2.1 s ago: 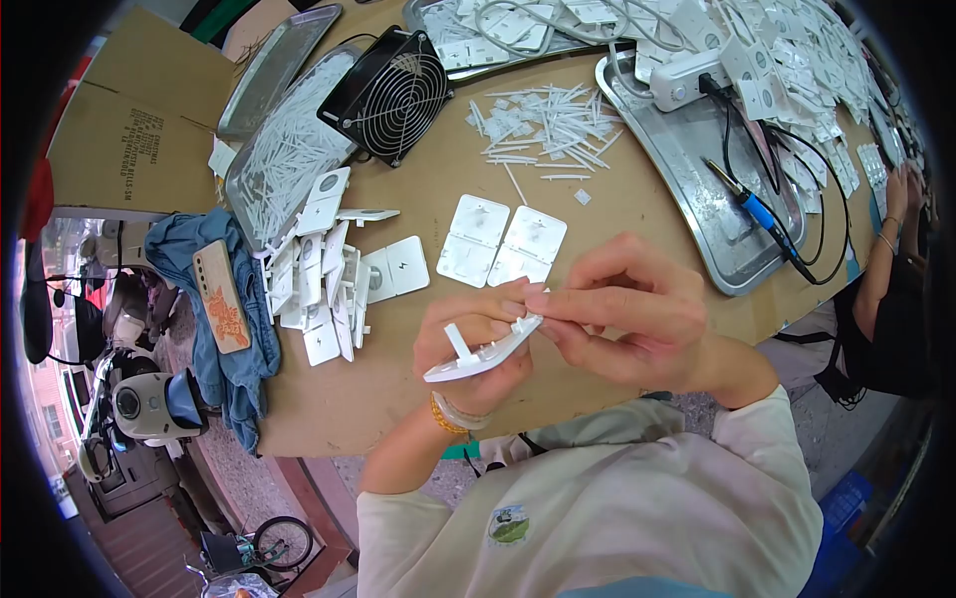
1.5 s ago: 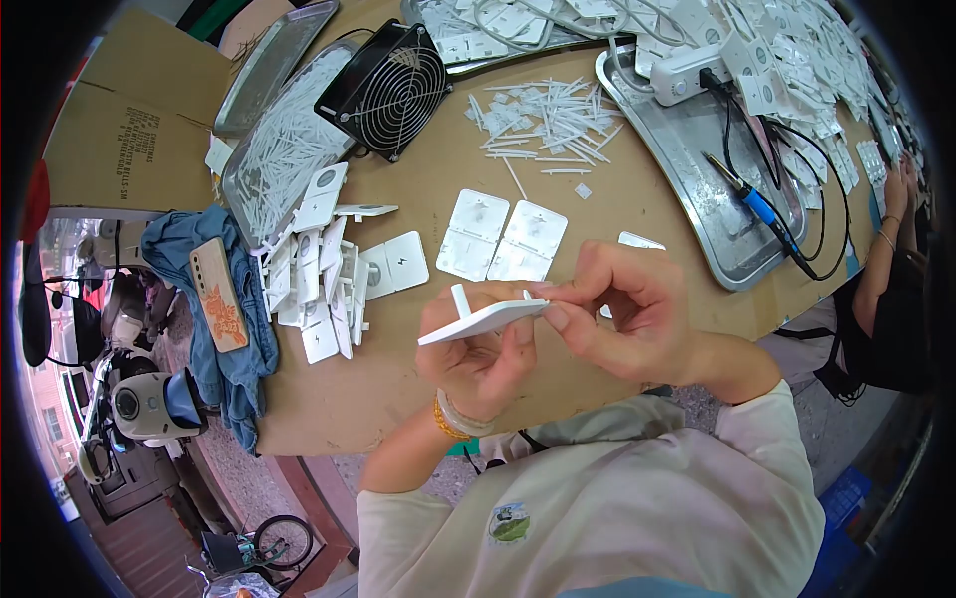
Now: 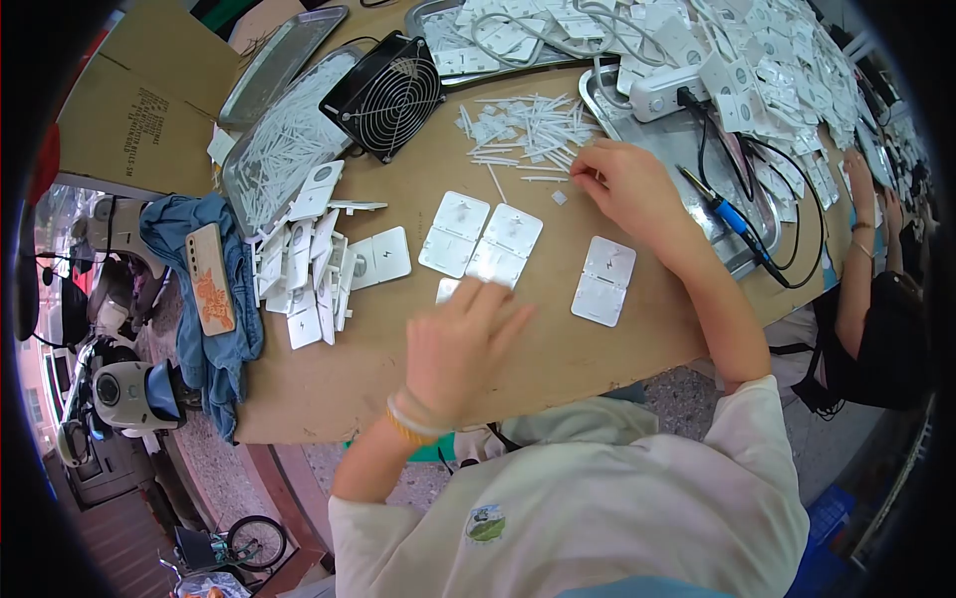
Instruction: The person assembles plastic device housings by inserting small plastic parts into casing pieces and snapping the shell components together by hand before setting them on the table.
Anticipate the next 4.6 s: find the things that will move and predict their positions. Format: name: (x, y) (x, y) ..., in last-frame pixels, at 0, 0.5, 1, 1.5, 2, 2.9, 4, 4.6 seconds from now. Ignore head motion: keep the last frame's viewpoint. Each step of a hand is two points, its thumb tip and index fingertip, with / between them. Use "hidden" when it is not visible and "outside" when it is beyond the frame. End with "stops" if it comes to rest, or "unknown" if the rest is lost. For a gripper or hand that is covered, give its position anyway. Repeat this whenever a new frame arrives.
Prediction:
white hinged plastic casing: (450, 295) (474, 318) stops
white hinged plastic casing: (603, 280) (619, 273) (507, 216) (502, 219) (499, 209) (519, 246) (505, 251) (503, 259)
left hand: (519, 310)/(503, 301) (624, 310)/(607, 280) (475, 219)/(484, 196) (485, 240)/(483, 206) (476, 234)/(477, 204) (513, 258)/(503, 244) (505, 262)/(498, 246) (505, 268)/(499, 257)
right hand: (586, 177)/(583, 177) (583, 176)/(584, 168) (551, 232)/(542, 215) (547, 256)/(524, 231) (520, 226)/(511, 196) (538, 258)/(534, 236) (535, 248)/(531, 238) (537, 261)/(535, 253)

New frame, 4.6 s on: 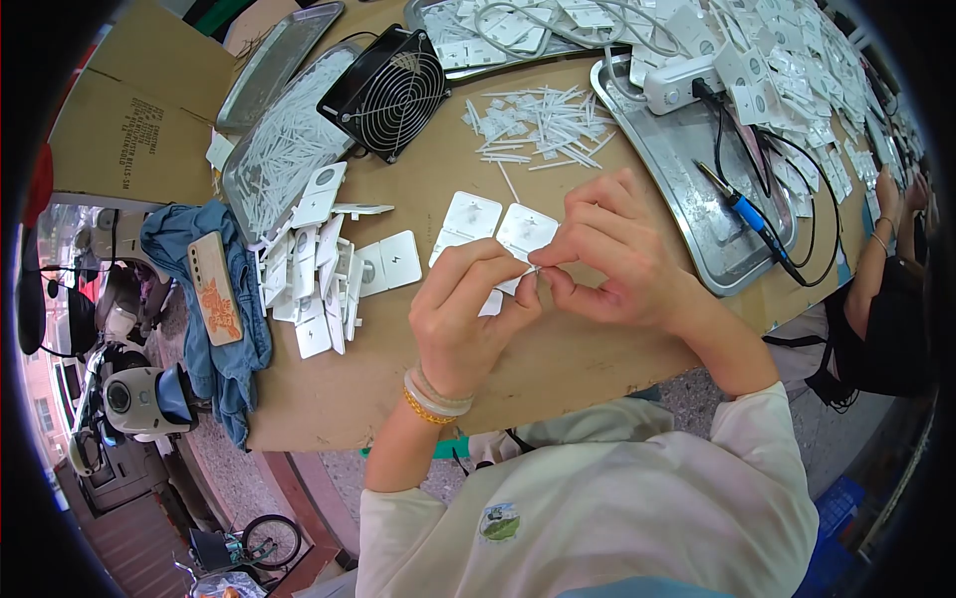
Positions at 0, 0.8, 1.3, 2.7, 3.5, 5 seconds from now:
white hinged plastic casing: (491, 305) (491, 305) hidden hidden (476, 334) (622, 255)
white hinged plastic casing: (523, 275) (515, 217) (527, 167) (520, 243) (619, 258) (651, 247)
white hinged plastic casing: (468, 224) (468, 224) (468, 224) (468, 224) (468, 224) (514, 287)
left hand: (521, 277)/(516, 267) (502, 244)/(494, 223) (529, 253)/(475, 183) (528, 261)/(523, 219) (477, 396)/(498, 349) (556, 301)/(508, 243)
right hand: (555, 268)/(555, 261) (553, 230)/(535, 208) (557, 229)/(545, 202) (539, 225)/(546, 205) (639, 231)/(633, 206) (595, 255)/(578, 227)

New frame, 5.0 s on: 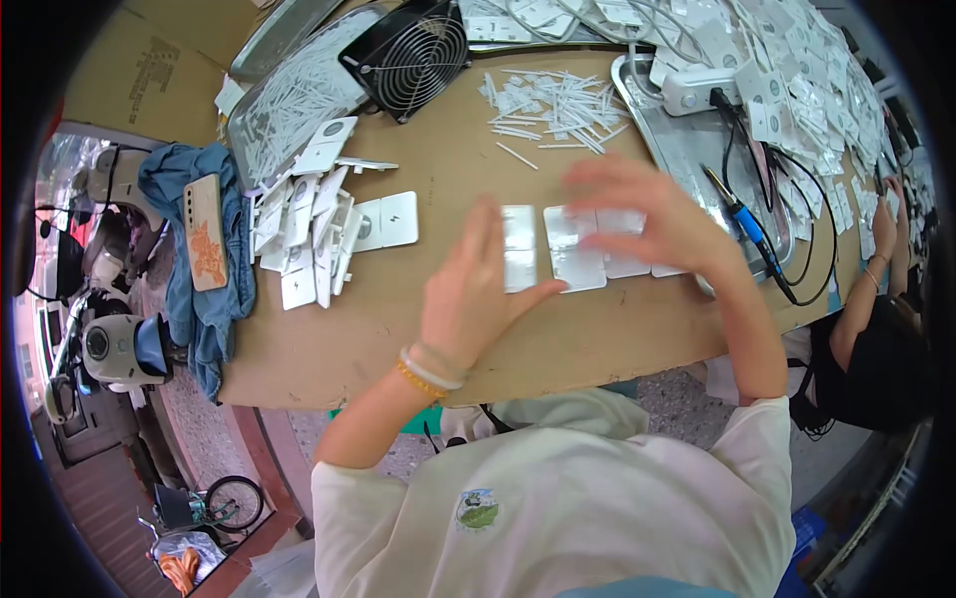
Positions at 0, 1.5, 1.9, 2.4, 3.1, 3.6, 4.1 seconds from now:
white hinged plastic casing: (381, 221) (458, 174) (451, 173) (475, 207) (480, 208) (480, 212) (488, 218)
small white plastic tab: hidden hidden (523, 176) (518, 183) (512, 193) hidden hidden
left hand: (550, 277)/(511, 213) (454, 186)/(465, 159) (436, 208)/(456, 175) (456, 211)/(434, 193) (470, 209)/(472, 180) (471, 222)/(473, 188) (482, 225)/(477, 192)
right hand: (595, 237)/(583, 207) (540, 108)/(541, 99) (536, 165)/(533, 156) (534, 236)/(530, 231) (523, 209)/(535, 195) (512, 192)/(535, 167) (510, 204)/(516, 172)

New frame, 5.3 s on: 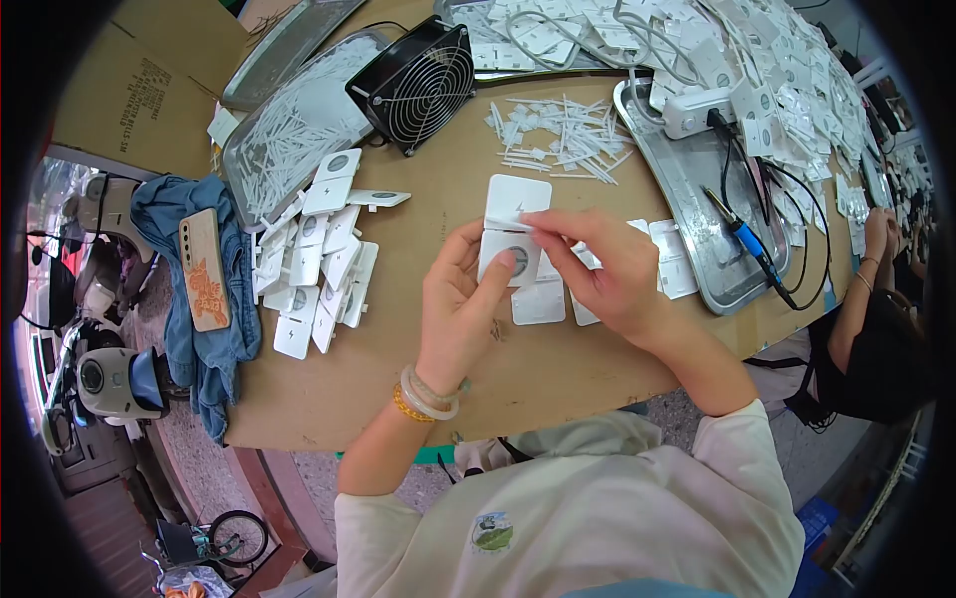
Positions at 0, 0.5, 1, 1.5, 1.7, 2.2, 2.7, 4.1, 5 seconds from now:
white hinged plastic casing: (514, 230) (517, 239) (503, 239) (503, 234) (494, 222) (509, 345) stops
white hinged plastic casing: (378, 199) (378, 199) (378, 199) (378, 199) (378, 199) (378, 199) (467, 216) (468, 238) (471, 232)
thin white plastic pin: (518, 227) (510, 246) hidden hidden hidden hidden hidden hidden hidden
thin white plastic pin: (568, 176) (568, 176) (568, 176) (568, 176) (568, 176) (568, 178) (559, 212) hidden hidden
small white plastic tab: hidden hidden hidden hidden hidden hidden hidden (553, 210) (503, 244)
left hand: (508, 254)/(503, 223) (504, 255)/(500, 227) (486, 248)/(487, 229) (484, 240)/(493, 223) (462, 252)/(460, 228) (428, 319)/(453, 282) (465, 253)/(451, 230) (428, 225)/(480, 191) (492, 246)/(464, 222)
right hand: (546, 244)/(541, 227) (554, 274)/(538, 244) (535, 248)/(532, 214) (534, 244)/(520, 242) (548, 222)/(535, 218) (589, 181)/(586, 174) (581, 207)/(578, 200) (566, 212)/(547, 187) (522, 256)/(519, 239)

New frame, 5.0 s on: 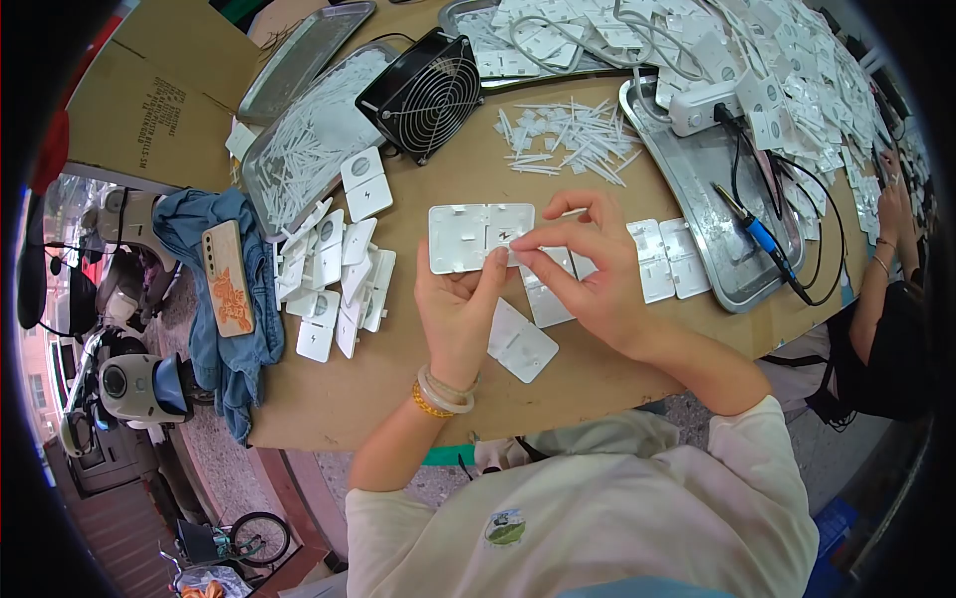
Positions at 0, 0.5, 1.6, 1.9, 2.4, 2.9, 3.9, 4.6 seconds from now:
white hinged plastic casing: (481, 238) (484, 246) (512, 265) (520, 266) (466, 243) (516, 238) (498, 241) (531, 259)
thin white plastic pin: hidden hidden hidden hidden (572, 213) (516, 238) hidden hidden
left hand: (500, 251)/(473, 228) (507, 260)/(474, 231) (541, 280)/(505, 240) (551, 288)/(508, 245) (430, 228)/(465, 212) (512, 264)/(511, 223) (480, 253)/(483, 223) (510, 264)/(505, 251)
right hand: (530, 259)/(526, 243) (521, 253)/(524, 230) (545, 258)/(516, 207) (537, 248)/(516, 215) (593, 204)/(587, 194) (543, 244)/(534, 232) (541, 241)/(534, 203) (534, 266)/(532, 230)

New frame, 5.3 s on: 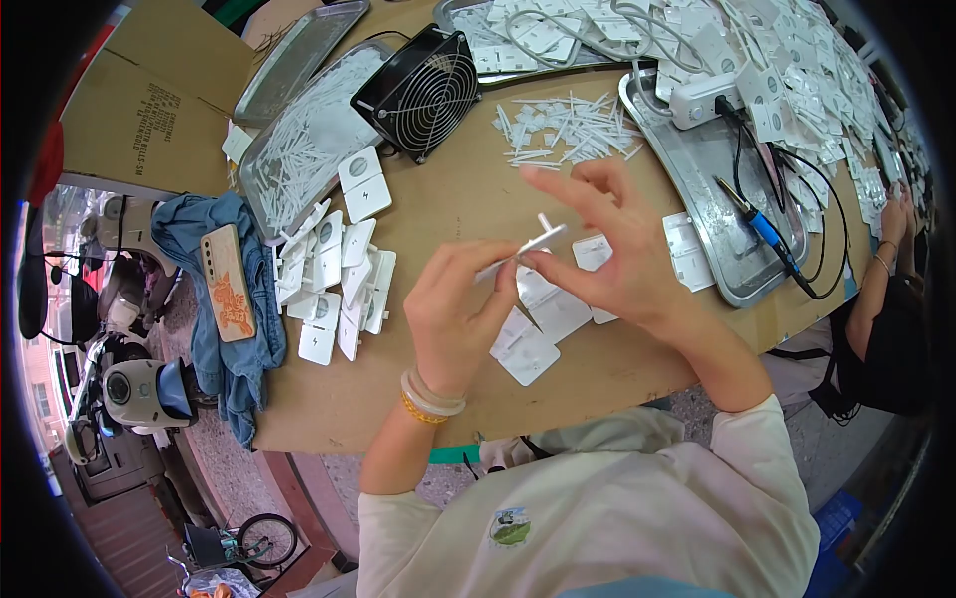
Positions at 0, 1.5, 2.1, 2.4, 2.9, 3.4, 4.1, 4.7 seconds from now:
white hinged plastic casing: (521, 254) (521, 268) (498, 293) stops
white hinged plastic casing: (364, 184) (364, 184) (364, 184) (373, 174) (498, 206) (535, 280) (532, 231) (523, 233)
thin white plastic pin: hidden hidden hidden hidden (554, 178) (546, 229) (524, 230) hidden
left hand: (510, 264)/(499, 245) (515, 275)/(504, 261) (491, 283)/(480, 262) (399, 193)/(366, 188) (466, 215)/(472, 194) (516, 260)/(556, 244) (495, 249)/(504, 219) (498, 257)/(496, 219)
right hand: (543, 250)/(548, 209) (539, 273)/(544, 258) (607, 166)/(598, 147) (600, 170)/(590, 160) (573, 198)/(572, 181) (564, 240)/(557, 226) (563, 252)/(543, 232) (555, 267)/(530, 242)

